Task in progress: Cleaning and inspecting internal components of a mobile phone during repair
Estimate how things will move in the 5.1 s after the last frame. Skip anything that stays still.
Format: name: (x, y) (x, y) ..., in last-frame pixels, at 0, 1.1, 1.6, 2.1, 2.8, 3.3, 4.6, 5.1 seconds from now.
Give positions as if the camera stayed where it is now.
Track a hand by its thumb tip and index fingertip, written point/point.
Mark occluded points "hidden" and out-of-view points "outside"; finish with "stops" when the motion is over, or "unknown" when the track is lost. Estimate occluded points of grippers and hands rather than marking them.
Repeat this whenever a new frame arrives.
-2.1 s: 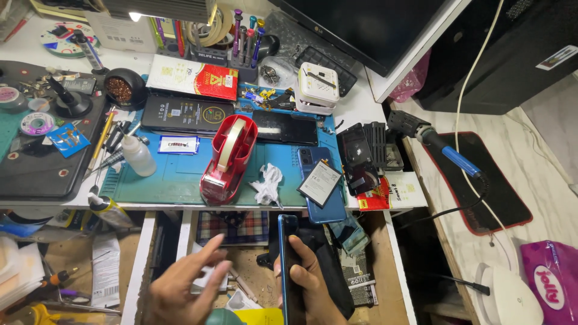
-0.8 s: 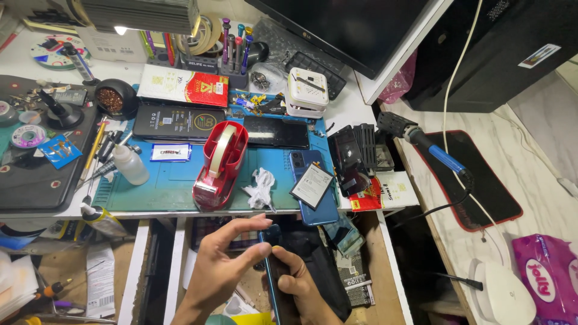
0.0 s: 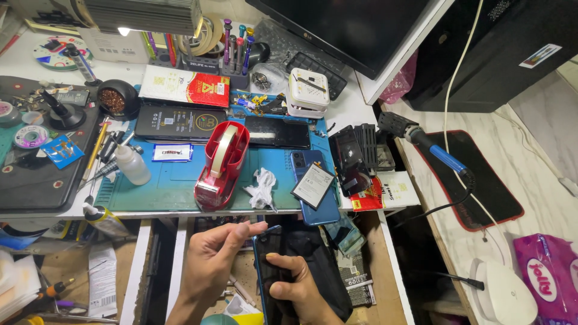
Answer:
blue-edged smartphone with black screen: (270, 278) (271, 279) (269, 280) (278, 278) (270, 283) (273, 281) (316, 248) (314, 247)
translucent plastic squeeze bottle: (132, 166) (132, 166) (132, 166) (132, 166) (132, 166) (132, 166) (126, 159) (108, 175)
left hand: (245, 226)/(262, 227) (229, 239)/(234, 245) (244, 251)/(247, 247) (238, 237)/(251, 249) (247, 253)/(258, 251) (214, 236)/(229, 269) (148, 169)/(112, 151) (126, 170)/(95, 144)
right hand: (272, 289)/(270, 259) (261, 299)/(262, 269) (258, 299)/(260, 270) (282, 299)/(282, 270) (254, 307)/(258, 281) (258, 308)/(263, 279) (319, 231)/(334, 209) (319, 231)/(334, 211)

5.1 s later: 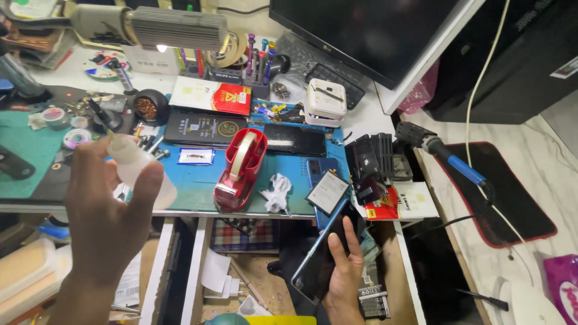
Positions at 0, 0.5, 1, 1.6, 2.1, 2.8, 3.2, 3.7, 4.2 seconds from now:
translucent plastic squeeze bottle: (143, 173) (242, 225) (240, 223) (237, 222) (229, 224) (168, 168) stops
crumpled white tissue: (277, 193) (277, 193) (277, 193) (277, 193) (277, 193) (277, 193) (282, 192) (297, 199) (299, 235)
left hand: (157, 169)/(133, 147) (261, 241)/(239, 224) (261, 231)/(244, 208) (257, 232)/(242, 205) (258, 224)/(242, 208) (179, 165)/(139, 130) (265, 202)/(279, 202) (296, 198)/(287, 197) (308, 226)/(296, 233)
right hand: (331, 237)/(346, 219) (332, 235)/(348, 218) (332, 237)/(346, 218) (333, 236)/(347, 218) (333, 237)/(348, 218) (332, 237)/(346, 218) (331, 239)/(345, 220) (329, 240)/(343, 220) (321, 250)/(329, 226)

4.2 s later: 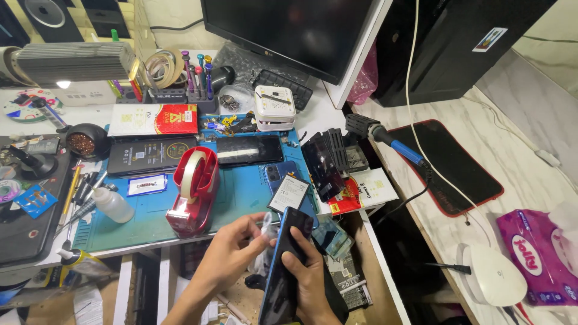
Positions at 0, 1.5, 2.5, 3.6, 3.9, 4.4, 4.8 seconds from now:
blue-edged smartphone with black screen: (285, 266) (293, 257) (290, 256) (281, 263) (277, 264) (271, 272) (272, 273)
crumpled white tissue: (264, 244) (221, 282) (239, 303) (237, 302) (239, 296) (236, 247) (235, 281)
left hand: (266, 234)/(255, 244) (225, 268)/(224, 265) (253, 295)/(255, 285) (255, 289)/(248, 285) (255, 286)/(248, 284) (248, 250)/(243, 250) (248, 261)/(240, 264)
right hand: (286, 255)/(292, 229) (296, 245)/(304, 221) (285, 246)/(299, 223) (269, 258)/(278, 233) (265, 264)/(272, 238) (256, 275)/(261, 248) (258, 275)/(262, 247)

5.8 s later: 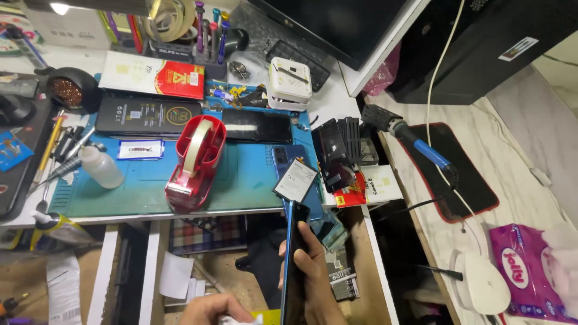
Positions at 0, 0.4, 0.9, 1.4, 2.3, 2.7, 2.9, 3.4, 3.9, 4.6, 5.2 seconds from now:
blue-edged smartphone with black screen: (293, 262) (287, 267) (285, 265) (281, 268) (283, 262) (290, 256) (282, 265) (290, 265) (289, 255) (294, 258) (294, 263)
crumpled white tissue: (238, 320) (263, 271) (264, 248) (253, 240) (246, 290) (253, 281) (254, 242) (247, 292) (246, 283) (265, 255) (263, 170)
left hand: (260, 322)/(250, 315) (281, 275)/(272, 212) (282, 244)/(284, 207) (273, 233)/(276, 222) (268, 283)/(251, 286) (271, 268)/(252, 274) (271, 240)/(253, 249) (268, 276)/(249, 281) (268, 272)/(248, 280) (281, 252)/(263, 260) (284, 170)/(261, 157)
right hand: (296, 253)/(299, 224) (293, 264)/(293, 234) (283, 266)/(283, 234) (273, 274)/(275, 243) (274, 257)/(281, 229) (278, 255)/(286, 228) (271, 259)/(278, 232) (276, 254)/(285, 230) (278, 249)/(289, 225) (286, 248)/(295, 224) (294, 254)/(295, 227)

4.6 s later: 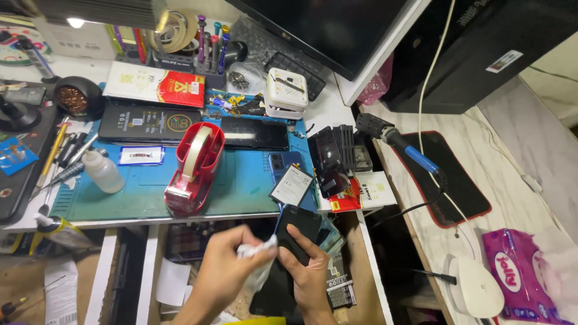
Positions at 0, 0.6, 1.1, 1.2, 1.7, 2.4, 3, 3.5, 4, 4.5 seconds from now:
blue-edged smartphone with black screen: (287, 260) (287, 264) (296, 262) (296, 264) (297, 264) (304, 271) (304, 268) (301, 267) (282, 261) (277, 265)
crumpled white tissue: (258, 256) (256, 173) (242, 193) stops
left hand: (275, 254)/(256, 261) (277, 173)/(255, 160) (279, 251)/(282, 216) (283, 285)/(295, 258) (258, 223)/(250, 183) (280, 274)/(283, 222) (271, 237)/(257, 183) (284, 307)/(289, 267) (261, 277)/(251, 233) (271, 252)/(274, 204)
right hand: (279, 250)/(289, 226) (287, 256)/(289, 230) (302, 257)/(303, 231) (303, 260)/(303, 234) (302, 261)/(299, 235) (311, 263)/(301, 238) (309, 257)/(305, 231) (310, 254)/(305, 229) (279, 257)/(286, 233) (285, 269)/(285, 245)

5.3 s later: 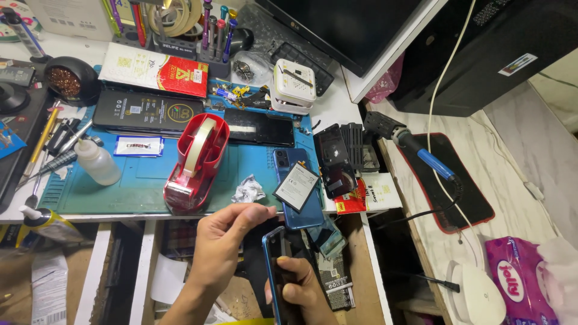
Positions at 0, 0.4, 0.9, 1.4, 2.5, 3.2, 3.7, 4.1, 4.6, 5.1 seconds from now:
blue-edged smartphone with black screen: (279, 278) (285, 281) (278, 281) (278, 280) hidden (293, 244) (288, 269) (283, 278) (284, 284) (292, 280)
left hand: (257, 210)/(268, 213) (261, 254)/(281, 226) (232, 220)/(273, 222) (252, 254)/(267, 244) unknown
right hand: (288, 285)/(281, 260) (277, 294)/(275, 267) (263, 303)/(268, 277) (262, 297)/(265, 273) unknown

